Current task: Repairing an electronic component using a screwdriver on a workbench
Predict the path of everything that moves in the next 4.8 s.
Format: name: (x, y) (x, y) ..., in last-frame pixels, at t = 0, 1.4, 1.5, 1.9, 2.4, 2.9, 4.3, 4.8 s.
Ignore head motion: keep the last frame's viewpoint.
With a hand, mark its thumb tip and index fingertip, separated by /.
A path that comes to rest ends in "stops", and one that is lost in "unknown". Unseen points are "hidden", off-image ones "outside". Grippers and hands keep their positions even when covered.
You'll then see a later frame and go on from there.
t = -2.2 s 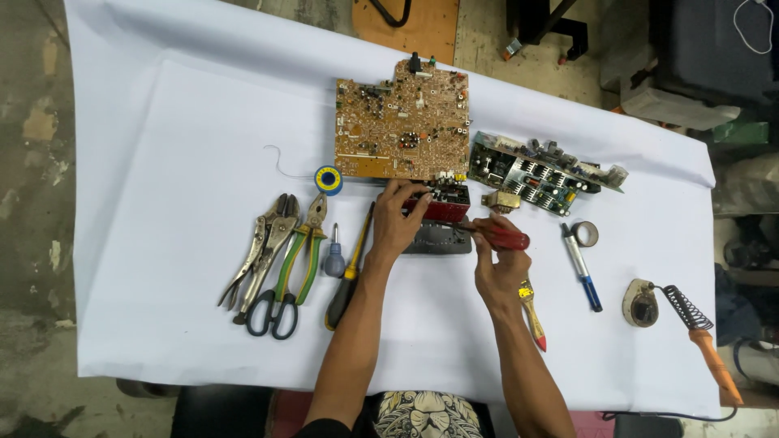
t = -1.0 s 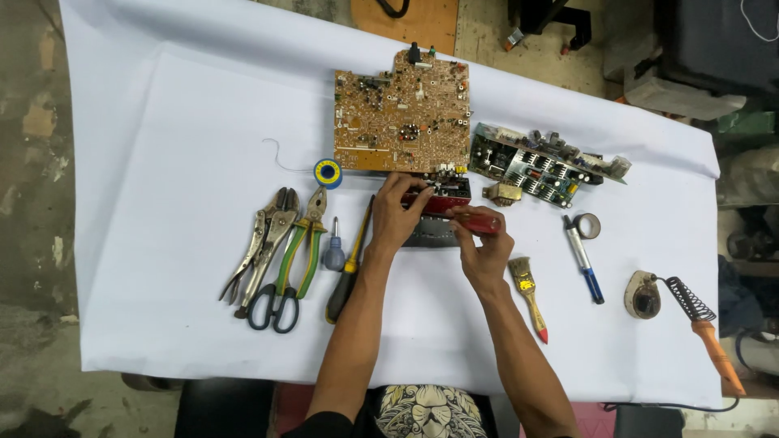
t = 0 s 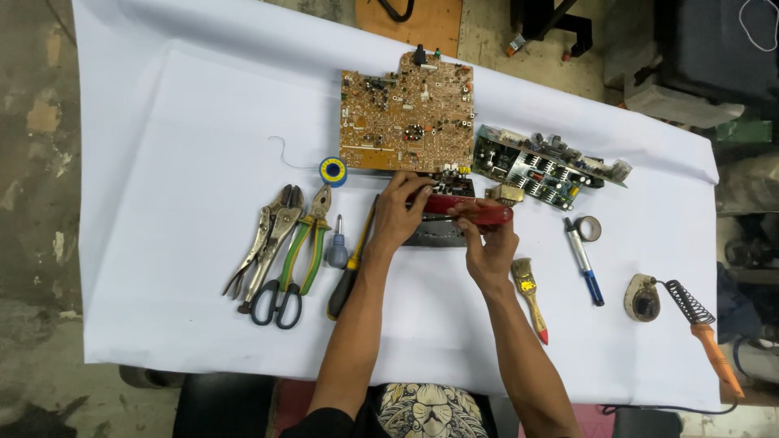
red-handled screwdriver: (477, 217) (480, 220) (487, 217) (485, 222) (488, 221) (493, 222) (501, 236) (504, 236)
left hand: (429, 184)/(433, 183) (438, 188)/(439, 179) (439, 190)/(441, 183) (439, 189)/(431, 175) (451, 194)/(440, 179) (449, 189)/(449, 189) stops
right hand: (462, 218)/(479, 200) (461, 221)/(477, 205) (468, 219)/(485, 203) (467, 224)/(481, 208) (471, 223)/(486, 206) (479, 224)/(492, 208) (487, 238)/(501, 223) (490, 236)/(505, 223)

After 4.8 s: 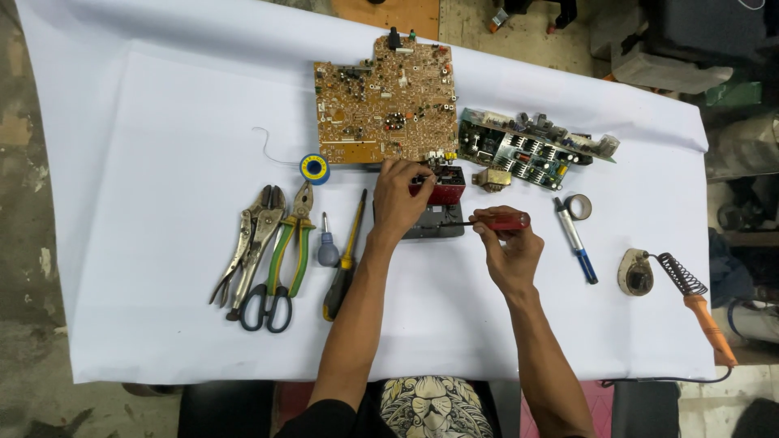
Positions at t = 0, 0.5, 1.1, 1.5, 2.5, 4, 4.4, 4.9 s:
red-handled screwdriver: (491, 223) (476, 217) (476, 219) (480, 215) (461, 225) (455, 221) (454, 227) (449, 224)
right hand: (476, 224)/(491, 210) (460, 222)/(470, 202) (465, 223)/(507, 191) (475, 220)/(515, 192) (451, 229)/(483, 206) (450, 227)/(486, 201) (449, 232)/(483, 208) (441, 228)/(468, 204)

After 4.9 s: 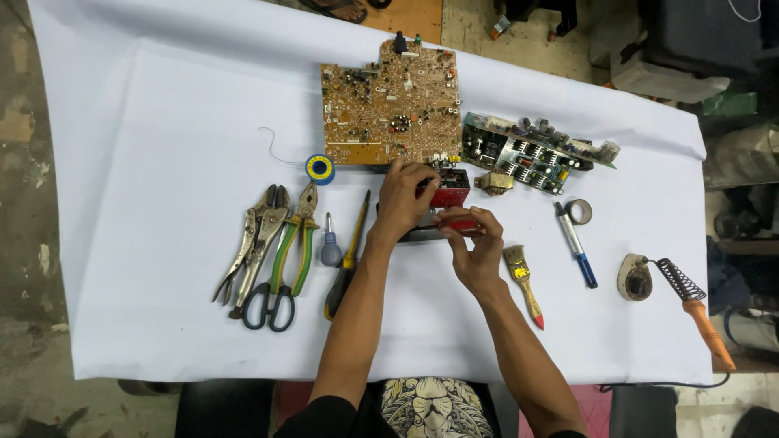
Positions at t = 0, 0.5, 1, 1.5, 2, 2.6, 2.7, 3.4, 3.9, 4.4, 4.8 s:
red-handled screwdriver: (453, 225) (451, 226) (452, 222) (482, 213) (469, 204) (458, 208) (458, 208) (461, 202) (456, 212) stops
left hand: (439, 182)/(439, 180) (438, 177)/(435, 177) (442, 178)/(440, 178) (437, 179)/(437, 179) (440, 178)/(435, 177) (428, 178)/(422, 176) (428, 179)/(424, 178) (427, 180)/(429, 180) (419, 181)/(418, 179) stops
right hand: (445, 229)/(472, 206) (442, 231)/(472, 198) (445, 227)/(470, 201) (480, 215)/(516, 192) (467, 208)/(494, 181) (453, 212)/(484, 181) (453, 210)/(486, 181) (461, 208)/(484, 177) (451, 210)/(477, 187) (446, 209)/(467, 176) (450, 210)/(477, 177)

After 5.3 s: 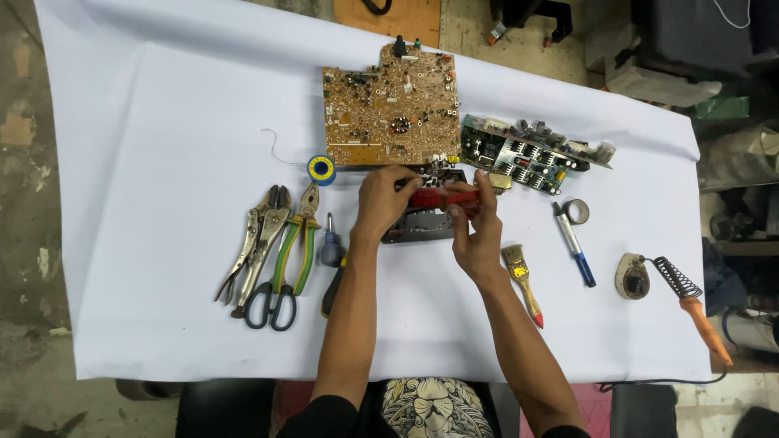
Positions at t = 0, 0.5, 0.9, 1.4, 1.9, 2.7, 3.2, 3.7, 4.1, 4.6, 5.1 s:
red-handled screwdriver: (453, 201) (460, 213) (433, 204) (430, 207) (432, 206) (486, 213) (477, 210) (476, 202) (480, 207) stops
left hand: (418, 178)/(420, 178) (419, 177)/(420, 175) (419, 176)/(423, 175) (420, 177)/(422, 177) (420, 177)/(422, 175) (438, 180)/(436, 173) (439, 176)/(437, 175) (441, 177)/(439, 176) (441, 177)/(437, 176) (441, 179)/(438, 177) (447, 184)/(444, 173)
right hand: (456, 206)/(483, 174) (454, 214)/(483, 186) (432, 212)/(448, 181) (426, 214)/(439, 183) (431, 214)/(446, 177) (484, 215)/(512, 188) (471, 213)/(496, 183) (476, 209)/(499, 173) (481, 211)/(505, 175) (483, 206)/(503, 179) (477, 209)/(494, 184)

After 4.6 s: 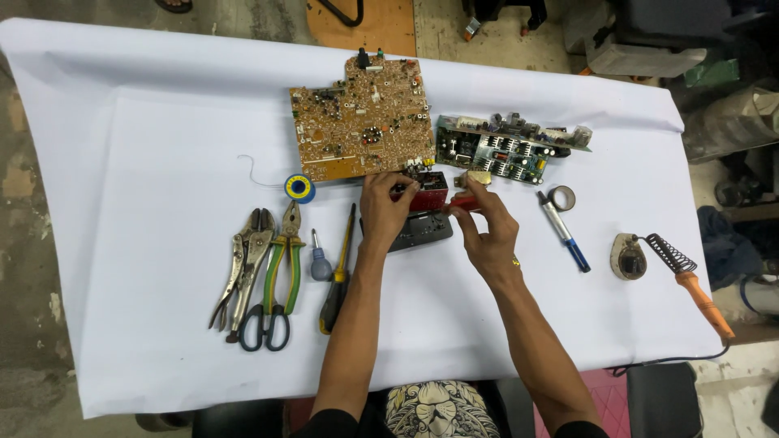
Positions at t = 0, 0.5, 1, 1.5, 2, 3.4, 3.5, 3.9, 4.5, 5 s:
red-handled screwdriver: (455, 206) (458, 208) (459, 210) (462, 213) (465, 215) (464, 226) (465, 225) (462, 219) (478, 219) (481, 217)
left hand: (416, 184)/(413, 182) (423, 187)/(419, 178) (426, 183)/(419, 184) (433, 186)/(425, 183) (428, 200)/(415, 201) (412, 213)/(406, 191) (413, 215)/(413, 195) (411, 203)/(398, 183) stops
right hand: (456, 207)/(469, 178) (451, 210)/(463, 184) (457, 212)/(467, 183) (459, 215)/(471, 185) (463, 219)/(474, 191) (461, 231)/(470, 210) (464, 229)/(471, 208) (462, 224)/(470, 202) (478, 217)/(502, 192) (483, 216)/(505, 192)

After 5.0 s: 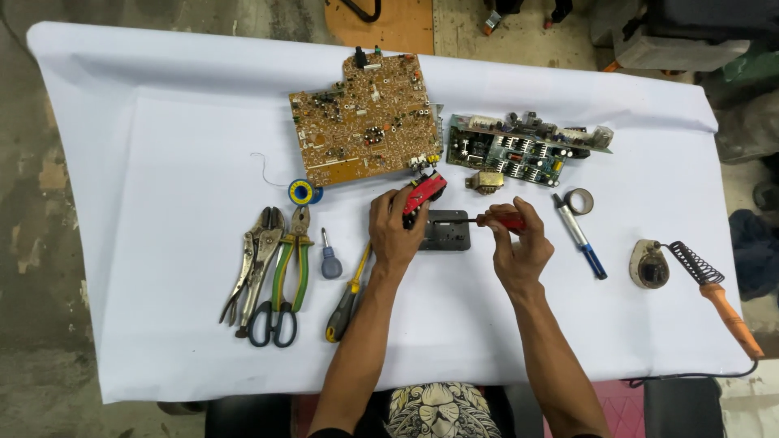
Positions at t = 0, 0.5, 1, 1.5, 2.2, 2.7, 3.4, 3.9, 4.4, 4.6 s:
red-handled screwdriver: (491, 221) (482, 217) (480, 216) (480, 214) (479, 217) (478, 206) stops
dark grey plastic cover: (438, 231) (438, 231) (438, 231) (438, 231) (435, 239) (430, 215) stops
left hand: (426, 202)/(410, 188) (426, 201)/(410, 188) (429, 204)/(413, 189) (421, 210)/(416, 188) (419, 255)/(418, 181) (428, 240)/(405, 183) (422, 206)/(410, 183) stops
right hand: (493, 220)/(516, 196) (482, 215)/(499, 193) (483, 216)/(496, 187) (486, 213)/(501, 181) (483, 221)/(491, 185) (473, 205)/(494, 175) (480, 204)/(491, 180) (485, 200)/(505, 164) stops

